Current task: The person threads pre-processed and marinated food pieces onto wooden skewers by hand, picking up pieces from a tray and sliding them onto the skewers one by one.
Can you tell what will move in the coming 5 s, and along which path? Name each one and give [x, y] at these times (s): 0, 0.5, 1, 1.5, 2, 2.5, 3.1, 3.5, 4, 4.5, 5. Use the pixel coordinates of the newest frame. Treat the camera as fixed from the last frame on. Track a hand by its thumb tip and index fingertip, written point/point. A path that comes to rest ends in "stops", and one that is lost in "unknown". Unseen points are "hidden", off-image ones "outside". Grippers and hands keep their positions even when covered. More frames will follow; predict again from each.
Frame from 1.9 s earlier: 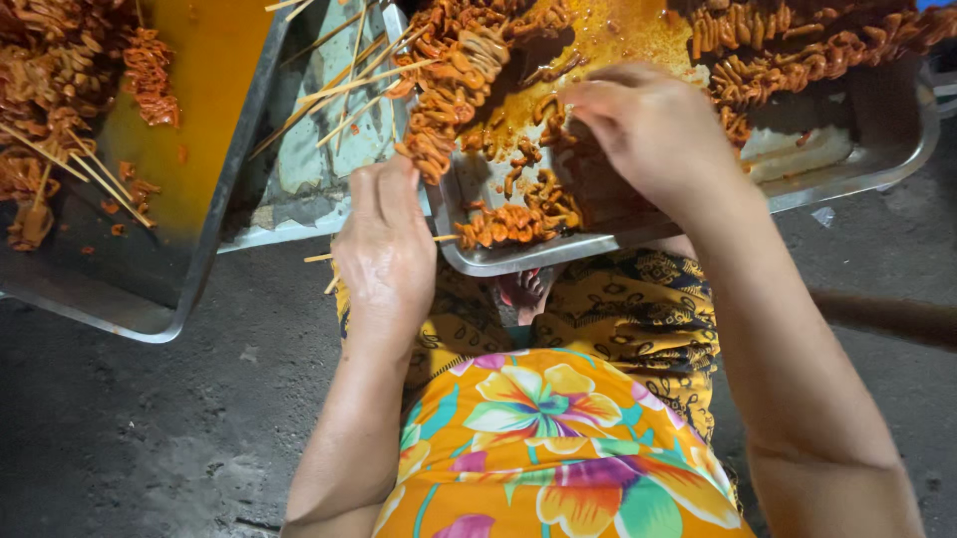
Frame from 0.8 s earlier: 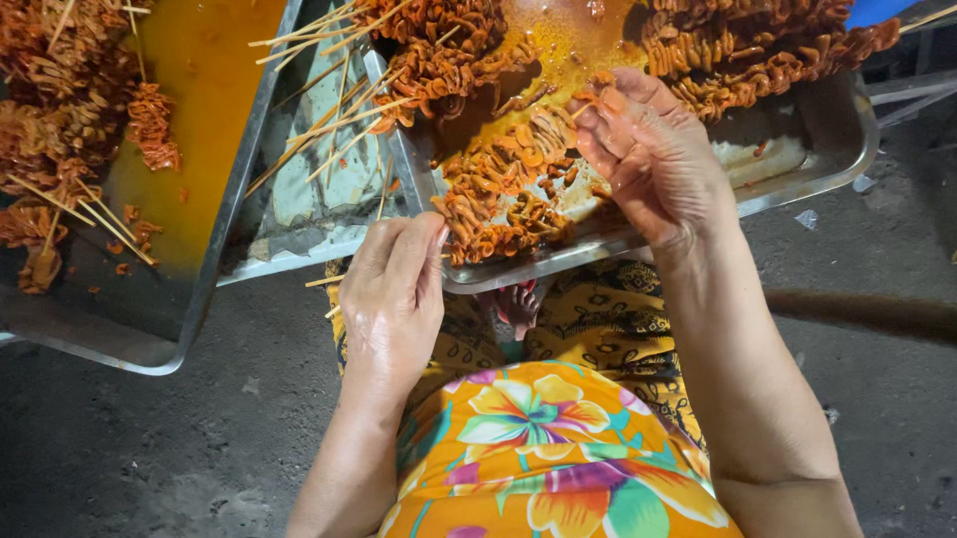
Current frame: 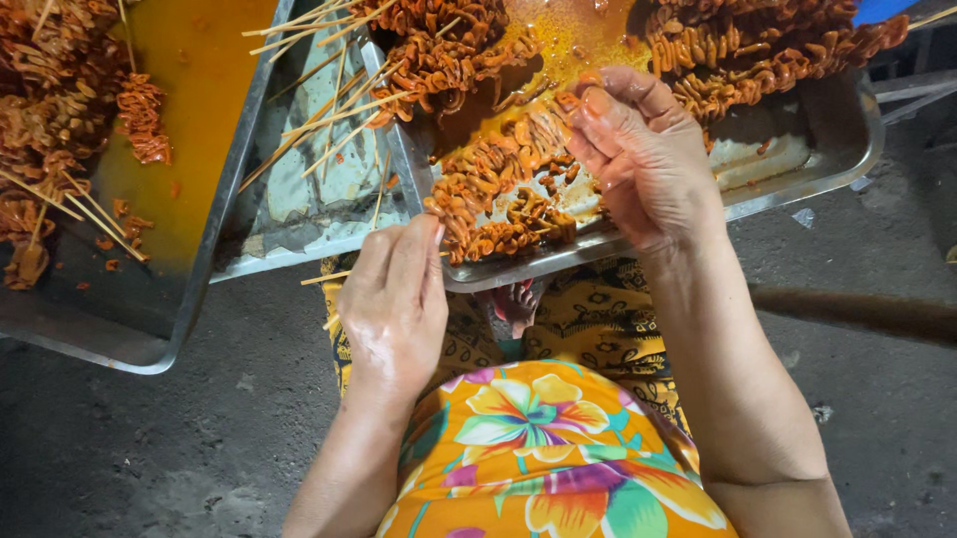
wooden skewer of marinated intestines: [499, 167] [502, 167] [503, 163] [507, 160] [498, 153] [442, 134] [433, 139] [433, 144] [438, 145] [444, 149] [454, 153]
small marinated intestine piece: hidden hidden hidden hidden hidden hidden hidden hidden hidden [535, 129] [560, 134]
left hand: [435, 233]/[430, 217] [446, 237]/[442, 224] [447, 241]/[441, 219] [447, 237]/[440, 223] [445, 228]/[440, 210] [386, 218]/[371, 207] [375, 225]/[361, 217] [376, 226]/[365, 219] [378, 226]/[367, 219] [382, 231]/[371, 224] [391, 233]/[380, 222]
right hand: [604, 103]/[611, 79] [609, 93]/[615, 77] [604, 96]/[604, 78] [635, 79]/[598, 65] [585, 88]/[567, 70] [570, 109]/[568, 96] [578, 134]/[581, 120] [629, 124]/[623, 117] [667, 166]/[660, 144] [553, 140]/[562, 129] [570, 134]/[571, 115]

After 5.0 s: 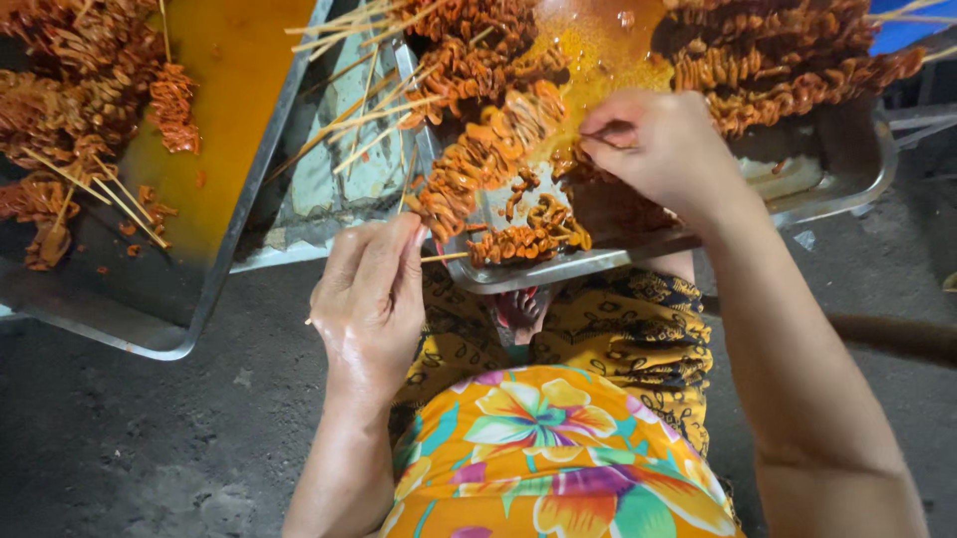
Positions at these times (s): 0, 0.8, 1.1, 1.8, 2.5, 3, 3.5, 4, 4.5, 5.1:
wooden skewer of marinated intestines: [484, 155] [526, 172] [527, 170] [526, 170] [527, 174] [500, 155] [511, 159] [511, 151] [526, 163] [525, 159]
small marinated intestine piece: [580, 146] [609, 121] [610, 120] [598, 116] hidden hidden hidden hidden hidden hidden
left hand: [417, 229]/[409, 218] [442, 248]/[438, 232] [440, 246]/[437, 227] [441, 254]/[442, 232] [448, 249]/[446, 228] [429, 231]/[419, 218] [437, 234]/[430, 221] [442, 234]/[433, 220] [452, 240]/[446, 225] [443, 237]/[439, 221]
right hand: [590, 147]/[591, 129] [628, 115]/[627, 93] [631, 114]/[629, 92] [612, 132]/[618, 111] [617, 123]/[621, 104] [594, 159]/[578, 144] [616, 152]/[592, 164] [585, 173]/[577, 148] [628, 124]/[617, 102] [619, 126]/[619, 109]

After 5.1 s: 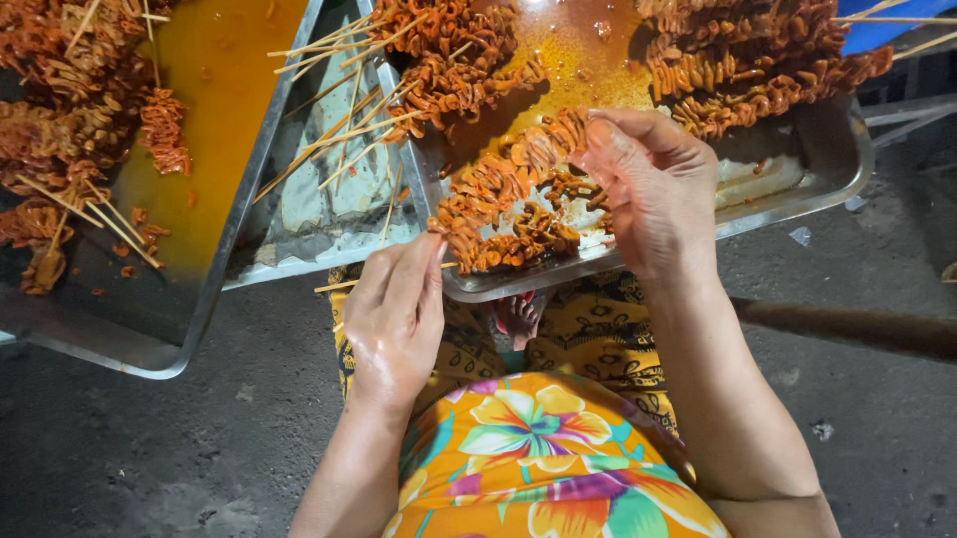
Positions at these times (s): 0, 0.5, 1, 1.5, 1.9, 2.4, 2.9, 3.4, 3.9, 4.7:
wooden skewer of marinated intestines: [514, 170] [524, 185] [521, 180] [517, 191] [505, 190] [509, 186] [517, 172] [525, 162] [509, 157] [530, 171]
left hand: [436, 248]/[432, 233] [443, 261]/[441, 243] [441, 273]/[435, 247] [429, 280]/[430, 252] [445, 273]/[440, 253] [453, 259]/[448, 243] [461, 244]/[454, 230] [461, 249]/[456, 232] [452, 245]/[468, 237] [459, 253]/[476, 249]
right hand: [605, 136]/[605, 119] [605, 136]/[605, 117] [617, 125]/[613, 109] [612, 142]/[608, 129] [610, 130]/[597, 109] [585, 137]/[580, 104] [562, 155]/[566, 126] [534, 194]/[546, 125] [623, 140]/[607, 122] [587, 153]/[579, 133]

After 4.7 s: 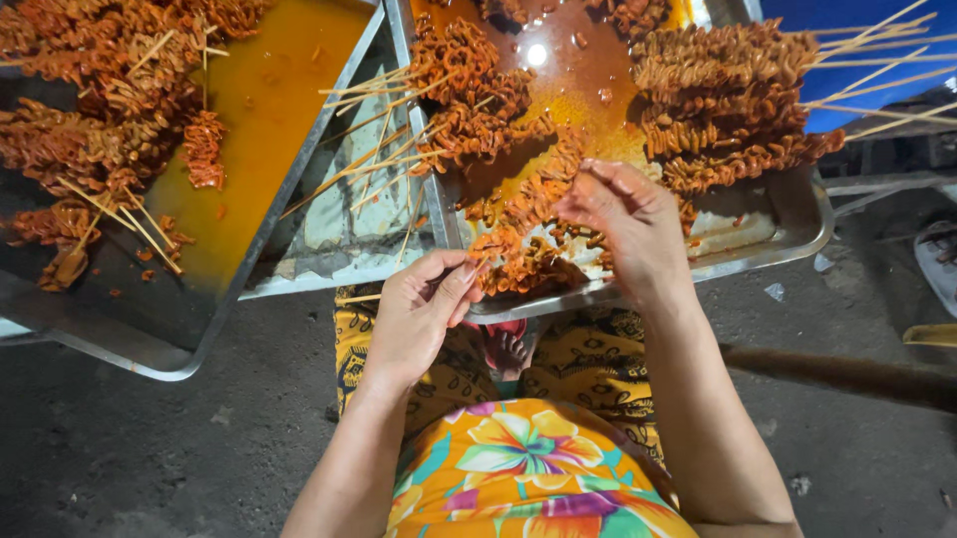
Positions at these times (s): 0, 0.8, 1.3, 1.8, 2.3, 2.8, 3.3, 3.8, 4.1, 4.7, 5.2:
left hand: [468, 270]/[482, 268] [472, 269]/[484, 266] [472, 267]/[484, 261] [478, 270]/[486, 264] [482, 275]/[488, 264] [484, 277]/[490, 267] [479, 267]/[485, 258] [485, 269]/[492, 263] [488, 271]/[493, 261] [486, 272]/[489, 263] [492, 278]/[491, 271]
right hand: [586, 188]/[580, 171] [555, 233]/[543, 222] [530, 260]/[527, 244] [524, 254]/[515, 260] [526, 256]/[529, 276] [522, 251]/[512, 263] [515, 253]/[517, 272] [511, 262]/[507, 258] [519, 252]/[509, 255] [519, 251]/[530, 271] [534, 262]/[528, 258]

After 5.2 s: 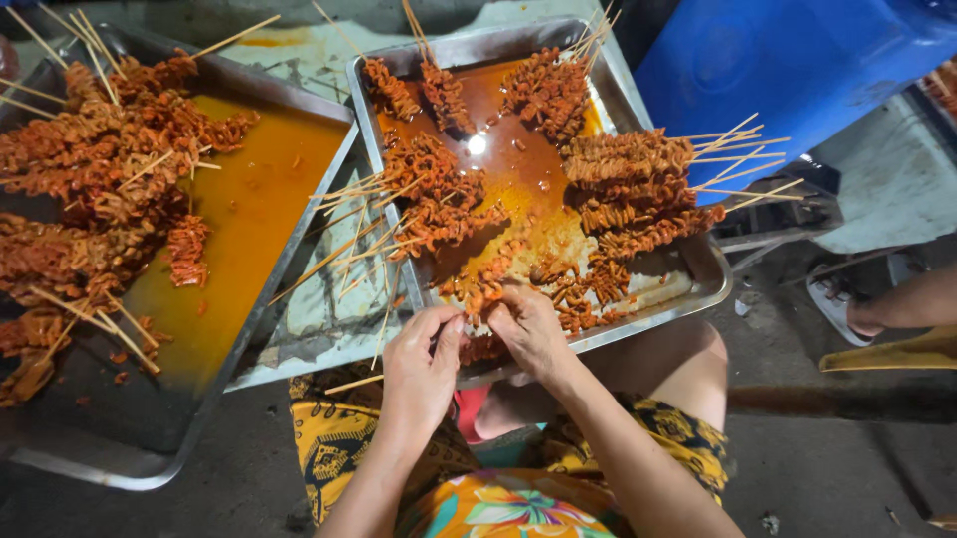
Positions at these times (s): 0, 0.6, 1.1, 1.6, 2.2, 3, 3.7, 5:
wooden skewer of marinated intestines: [498, 266] [488, 228] [479, 220] [500, 224] [508, 223] [532, 245] [526, 256] [500, 250]
left hand: [459, 321]/[458, 316] [445, 297]/[441, 290] [441, 284]/[437, 278] [456, 289]/[451, 282] [455, 292]/[451, 279] [468, 312]/[469, 293] [467, 312]/[469, 298] [456, 319]/[452, 294]
right hand: [494, 310]/[489, 309] [501, 279]/[506, 301] [496, 293]/[495, 297] [483, 304]/[467, 272] [491, 298]/[483, 283] [494, 288]/[490, 267] [513, 281]/[519, 265] [526, 235]/[517, 225]

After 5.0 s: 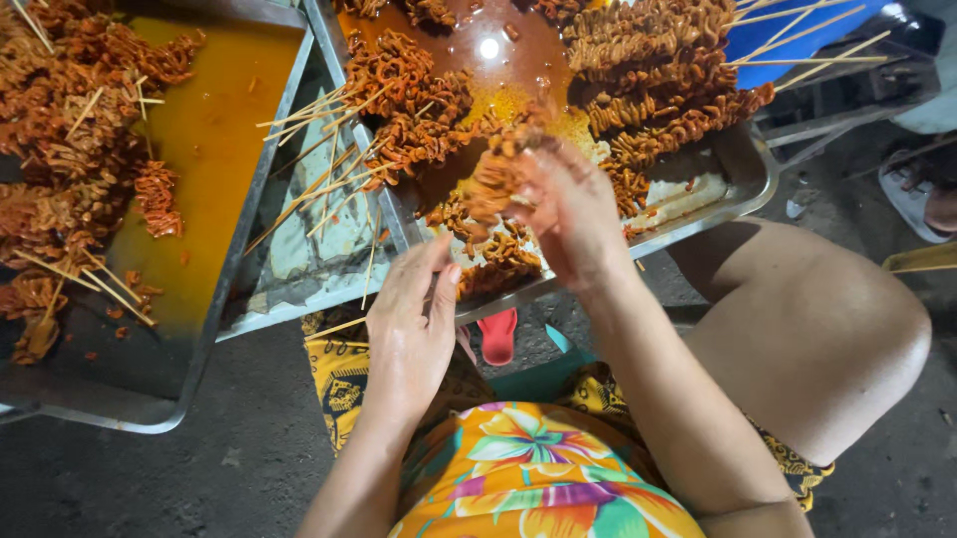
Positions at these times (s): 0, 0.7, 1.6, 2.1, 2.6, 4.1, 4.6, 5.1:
wooden skewer of marinated intestines: [499, 176] [656, 116] [647, 100] stops
wooden skewer of marinated intestines: [426, 146] [438, 153] [481, 127] [566, 134] [578, 153] [569, 116] [533, 95] [563, 111]
left hand: [451, 269]/[444, 239] [365, 196]/[362, 179] [392, 200]/[387, 190] [437, 223]/[434, 210] [464, 243]/[463, 218] [466, 226]/[457, 215] [440, 216]/[431, 205] [456, 225]/[447, 214]
right hand: [537, 151]/[526, 138] [671, 109]/[657, 86] [607, 164]/[602, 150] [551, 182]/[553, 160] [543, 187]/[544, 161] [519, 227]/[516, 208] [510, 266]/[509, 252] [513, 212]/[512, 182]

